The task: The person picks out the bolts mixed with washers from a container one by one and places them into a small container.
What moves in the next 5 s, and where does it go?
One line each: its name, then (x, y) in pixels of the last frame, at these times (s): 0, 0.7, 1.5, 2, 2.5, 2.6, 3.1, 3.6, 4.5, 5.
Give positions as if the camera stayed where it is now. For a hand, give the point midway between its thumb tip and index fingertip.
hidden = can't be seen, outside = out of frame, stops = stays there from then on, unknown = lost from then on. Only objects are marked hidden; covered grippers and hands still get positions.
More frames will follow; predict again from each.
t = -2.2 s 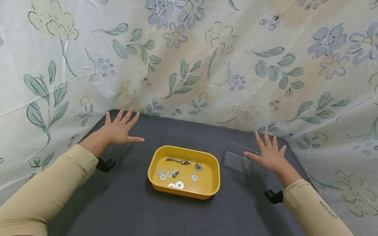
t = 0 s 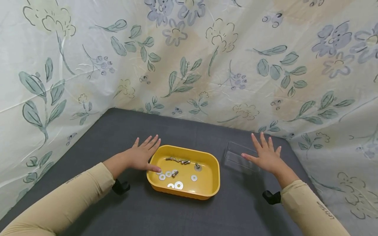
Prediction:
left hand: (162, 155) (163, 166) (161, 166) (161, 165) (162, 168) (162, 168) (164, 165) (164, 164) unknown

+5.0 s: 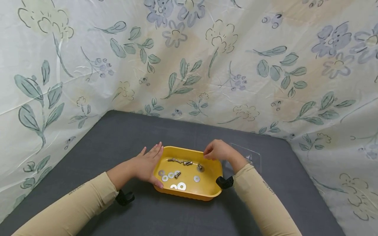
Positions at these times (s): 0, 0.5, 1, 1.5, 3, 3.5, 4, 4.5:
silver bolt: (200, 167) (200, 167) (197, 167) (192, 170) (191, 170) (192, 169) (195, 163) (204, 152)
right hand: (205, 158) (202, 166) (200, 169) (193, 172) (192, 174) (193, 173) (194, 166) (202, 156)

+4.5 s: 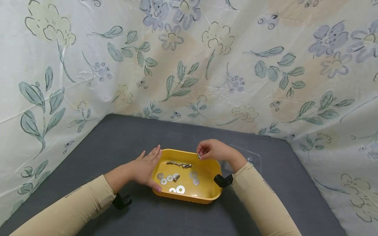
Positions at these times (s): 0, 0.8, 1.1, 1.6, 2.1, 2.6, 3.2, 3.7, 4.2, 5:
silver bolt: (199, 155) (223, 153) (226, 150) (239, 148) (243, 152) (244, 153) (223, 167) stops
right hand: (200, 158) (224, 154) (229, 152) (242, 150) (246, 153) (247, 154) (248, 154) (247, 154) (242, 152) (221, 148)

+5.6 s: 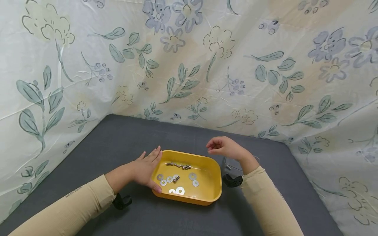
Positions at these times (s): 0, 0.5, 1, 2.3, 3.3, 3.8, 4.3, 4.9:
silver bolt: (188, 167) (188, 167) (188, 167) (189, 170) (186, 174) (186, 176) (186, 172) (191, 160)
right hand: (208, 152) (197, 156) (192, 160) (190, 172) (187, 177) (188, 178) (188, 174) (193, 162)

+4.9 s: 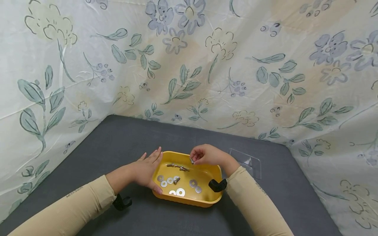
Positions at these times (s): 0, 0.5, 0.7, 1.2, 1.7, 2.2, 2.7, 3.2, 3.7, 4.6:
silver bolt: (192, 161) (202, 154) (209, 151) (222, 147) (232, 148) (242, 149) (247, 153) (247, 156) (248, 158) (235, 169)
right hand: (193, 163) (204, 156) (210, 153) (223, 149) (234, 150) (243, 150) (249, 154) (249, 157) stops

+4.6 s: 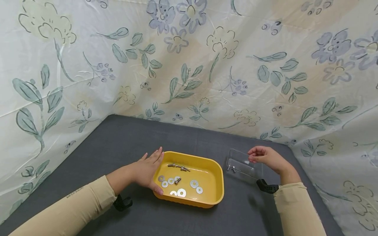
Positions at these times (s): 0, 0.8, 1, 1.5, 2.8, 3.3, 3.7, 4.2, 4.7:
right hand: (251, 157) (240, 151) (237, 149) (227, 147) (199, 151) (196, 155) (191, 164) (187, 170) (187, 172)

